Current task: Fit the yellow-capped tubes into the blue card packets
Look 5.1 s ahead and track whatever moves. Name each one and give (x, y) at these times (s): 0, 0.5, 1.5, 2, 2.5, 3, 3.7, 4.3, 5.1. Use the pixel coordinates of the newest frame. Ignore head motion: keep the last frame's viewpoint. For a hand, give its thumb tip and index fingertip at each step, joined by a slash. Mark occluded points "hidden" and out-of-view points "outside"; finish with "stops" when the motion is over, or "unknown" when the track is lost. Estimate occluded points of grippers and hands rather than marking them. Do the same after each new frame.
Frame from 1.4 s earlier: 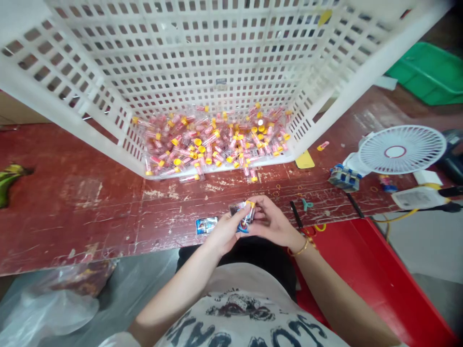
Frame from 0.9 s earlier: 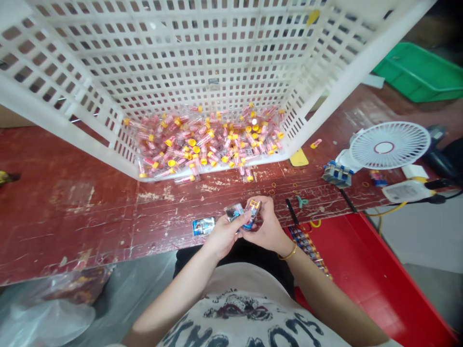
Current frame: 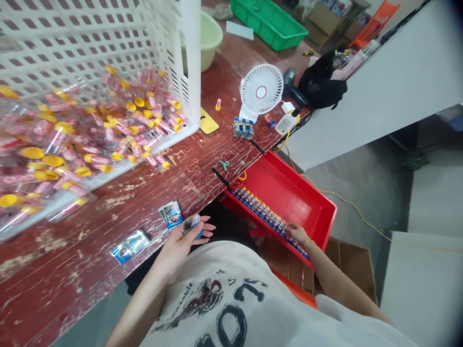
stack of blue card packets: (192, 227) (161, 228) (140, 234) (141, 233) (135, 224) (137, 228) (188, 217) (122, 257) (134, 236)
yellow-capped tube: hidden hidden (167, 175) (133, 206) (151, 212) (147, 215) hidden hidden hidden
yellow-capped tube: (51, 218) (51, 218) (51, 218) (51, 218) (51, 218) (51, 218) (51, 218) (51, 218) (154, 196)
left hand: (203, 221)/(207, 217) (172, 220)/(176, 217) (148, 219)/(155, 219) (157, 226)/(157, 221) (141, 210)/(159, 208) (143, 217)/(155, 211) (194, 212)/(195, 210) (133, 244)/(142, 237) (143, 225)/(152, 218)
right hand: (285, 222)/(286, 223) (203, 182)/(200, 177) (165, 177)/(164, 172) (131, 206)/(137, 197) (153, 235)/(148, 203) (149, 238)/(144, 206) unknown

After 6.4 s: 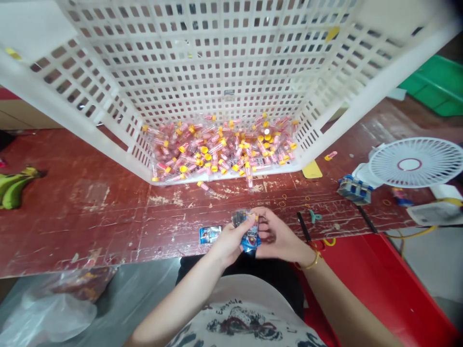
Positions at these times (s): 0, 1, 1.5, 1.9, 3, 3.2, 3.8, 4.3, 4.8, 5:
stack of blue card packets: (246, 231) (248, 228) (278, 296) (268, 264) (225, 231) (228, 228) (237, 230) (235, 229) (237, 230) (242, 240)
yellow-capped tube: (252, 227) (260, 221) outside outside hidden hidden hidden hidden hidden hidden
yellow-capped tube: hidden hidden hidden hidden (257, 190) (264, 204) (256, 208) (274, 199) (261, 214) (254, 219)
left hand: (258, 217)/(262, 222) (265, 225)/(264, 225) (295, 304)/(295, 313) (280, 266)/(282, 261) (240, 228)/(241, 230) (242, 227)/(243, 227) (251, 234)/(247, 232) (248, 227)/(247, 226) (252, 232)/(248, 228) (255, 230)/(256, 226)
right hand: (252, 247)/(253, 218) (256, 237)/(265, 218) (408, 345)/outside outside (253, 195)/(257, 183) (262, 206)/(267, 196) (255, 214)/(263, 205) (268, 207)/(276, 201) (261, 220)/(269, 212) (255, 228)/(261, 216)

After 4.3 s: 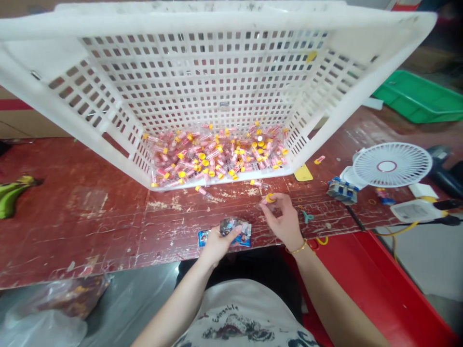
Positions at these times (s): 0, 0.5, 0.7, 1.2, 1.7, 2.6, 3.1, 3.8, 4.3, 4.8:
stack of blue card packets: (233, 230) (234, 230) (239, 239) (247, 254) (245, 264) (248, 253) (250, 257) (249, 244) (280, 252) (289, 259)
yellow-capped tube: (268, 200) (256, 214) (250, 219) (252, 228) (255, 240) (259, 237) (259, 244) (262, 245) (322, 255) outside
left hand: (245, 228)/(244, 228) (248, 232)/(245, 229) (251, 230)/(252, 226) (252, 225)/(258, 230) (246, 230)/(258, 243) (259, 244)/(264, 247) (262, 237)/(263, 240) (266, 239)/(269, 244) (293, 247)/(295, 252) (303, 258)/(302, 258)
right hand: (263, 208)/(270, 202) (256, 219)/(264, 212) (251, 227)/(256, 216) (249, 238)/(256, 223) (255, 244)/(259, 232) (266, 229)/(267, 229) (254, 258)/(260, 232) (250, 261)/(263, 232) (310, 273)/(334, 251) outside

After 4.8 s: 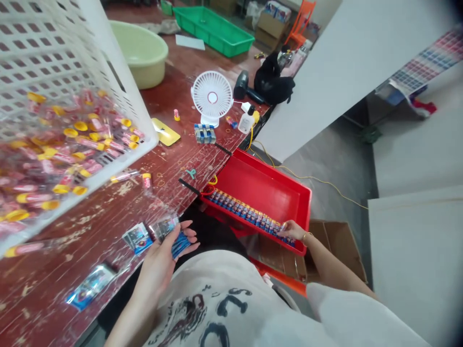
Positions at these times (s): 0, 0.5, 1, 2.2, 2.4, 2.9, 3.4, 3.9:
stack of blue card packets: (174, 236) (149, 238) (94, 260) (90, 252) (88, 251) (88, 251) (133, 228) (168, 233)
yellow-capped tube: (147, 183) (147, 183) (131, 187) (128, 236) (129, 237) (127, 238) (160, 223) (290, 231)
left hand: (181, 225)/(188, 223) (162, 231)/(169, 228) (115, 248)/(124, 244) (99, 235)/(122, 227) (108, 240)/(124, 228) (111, 237)/(125, 228) (136, 218)/(153, 215) (176, 230)/(180, 226)
right hand: (278, 231)/(285, 226) (236, 192)/(235, 190) (123, 199)/(121, 186) (121, 266)/(109, 229) (124, 263)/(109, 230) (121, 265)/(106, 231) (157, 215)/(164, 210) (288, 219)/(289, 221)

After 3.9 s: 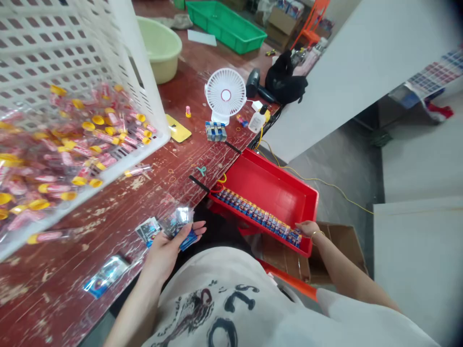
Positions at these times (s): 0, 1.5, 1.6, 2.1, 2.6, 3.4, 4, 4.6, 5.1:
stack of blue card packets: (184, 227) (123, 247) (125, 248) (134, 244) (158, 241) (182, 246) (140, 248) (116, 244) (136, 234)
yellow-capped tube: (137, 172) (145, 209) (147, 214) (160, 219) (191, 200) (299, 234) hidden hidden hidden
left hand: (193, 225)/(195, 221) (140, 234)/(145, 231) (137, 230)/(146, 225) (141, 225)/(153, 219) (158, 222)/(171, 218) (190, 240)/(195, 233) (152, 241)/(160, 235) (124, 236)/(136, 231) (139, 225)/(152, 221)
right hand: (295, 220)/(296, 223) (125, 213)/(135, 201) (127, 216)/(138, 206) (147, 247)/(143, 213) (187, 191)/(192, 189) (295, 215)/(296, 214) (136, 226)/(127, 223) (140, 181)/(134, 167) (145, 191)/(155, 180)

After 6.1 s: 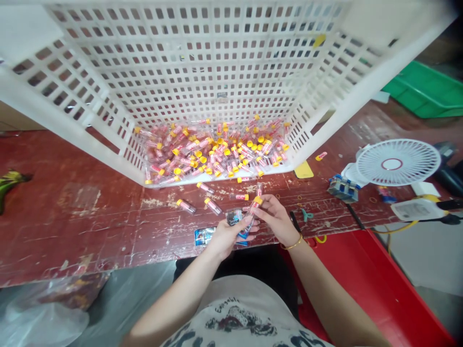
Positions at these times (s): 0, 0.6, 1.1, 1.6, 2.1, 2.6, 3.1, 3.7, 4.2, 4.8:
stack of blue card packets: (238, 223) (242, 223) (261, 239) (279, 262) (279, 263) (255, 244) (237, 235) (241, 235) (251, 234) (253, 233)
yellow-capped tube: (253, 209) (255, 225) (303, 243) outside outside hidden hidden hidden hidden hidden
yellow-capped tube: (259, 190) (259, 190) (259, 190) (259, 190) (259, 190) (259, 190) (268, 198) (257, 221) (262, 228) (264, 227)
left hand: (251, 217)/(253, 217) (257, 221)/(258, 222) (273, 236)/(276, 239) (296, 266)/(290, 261) (290, 266)/(289, 258) (266, 244)/(265, 243) (254, 240)/(249, 234) (257, 230)/(257, 230) (266, 233)/(268, 234) (273, 236)/(271, 235)
right hand: (255, 209)/(259, 204) (244, 237)/(257, 215) (319, 240)/(317, 238) outside outside (312, 239)/(309, 235) (272, 201)/(271, 192) (261, 218)/(264, 214) (254, 248)/(268, 220) (263, 243)/(271, 227)

